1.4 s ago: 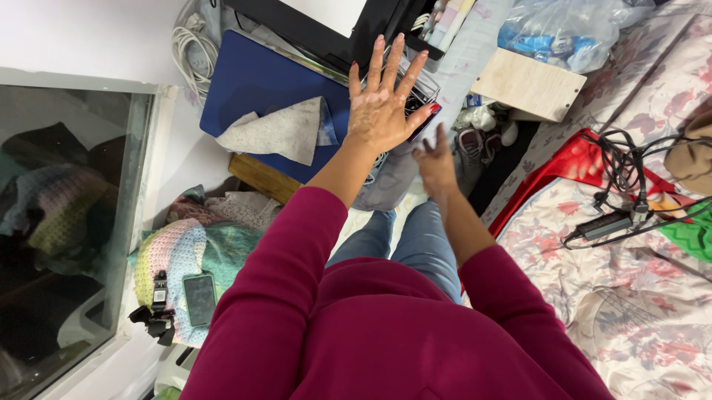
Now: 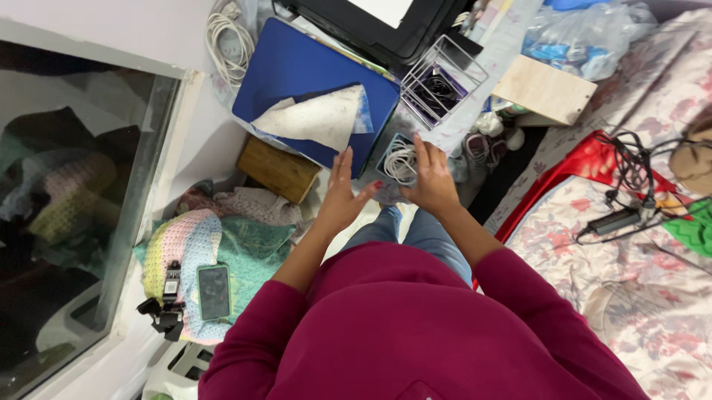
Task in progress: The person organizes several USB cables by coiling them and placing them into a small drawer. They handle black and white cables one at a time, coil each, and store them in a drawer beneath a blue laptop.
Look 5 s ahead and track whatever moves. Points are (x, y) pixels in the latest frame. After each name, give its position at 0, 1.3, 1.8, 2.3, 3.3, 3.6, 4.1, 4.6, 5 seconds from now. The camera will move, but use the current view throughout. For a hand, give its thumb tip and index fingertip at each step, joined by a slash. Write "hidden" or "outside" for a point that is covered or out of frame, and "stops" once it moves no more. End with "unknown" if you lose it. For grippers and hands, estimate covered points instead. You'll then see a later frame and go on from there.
small blue box with coiled white cable: (400, 161) (444, 131) (429, 107) (418, 102) (426, 98) (415, 88) (412, 83) (403, 77) (403, 77)
left hand: (378, 185)/(348, 146) (395, 125)/(370, 96) (393, 95)/(371, 58) (399, 103)/(373, 66) (404, 106)/(379, 71) (404, 106)/(377, 70) (405, 106)/(379, 70) (405, 101)/(376, 67) (404, 98)/(369, 66)
right hand: (400, 187)/(417, 131) (442, 162)/(447, 126) (424, 136)/(433, 101) (414, 132)/(425, 98) (419, 135)/(461, 88) (408, 129)/(447, 79) (402, 141)/(429, 101) (410, 141)/(416, 92) (424, 144)/(423, 99)

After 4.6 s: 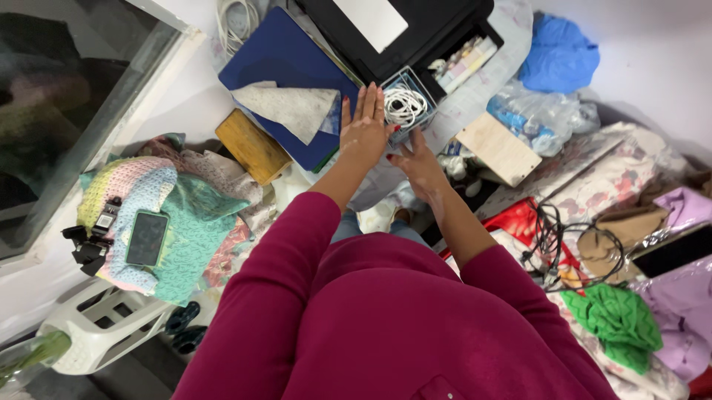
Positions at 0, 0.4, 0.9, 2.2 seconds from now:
small blue box with coiled white cable: (404, 107) (404, 107) (392, 80) (429, 80)
white wire rack organizer: (407, 99) (407, 99) (397, 84) (430, 90)
left hand: (397, 125)/(380, 86) (397, 121)/(375, 83) (365, 164)/(338, 139) (343, 169)/(328, 141)
right hand: (391, 162)/(408, 120) (403, 168)/(413, 128) (421, 96)/(407, 77) (421, 116)/(429, 92)

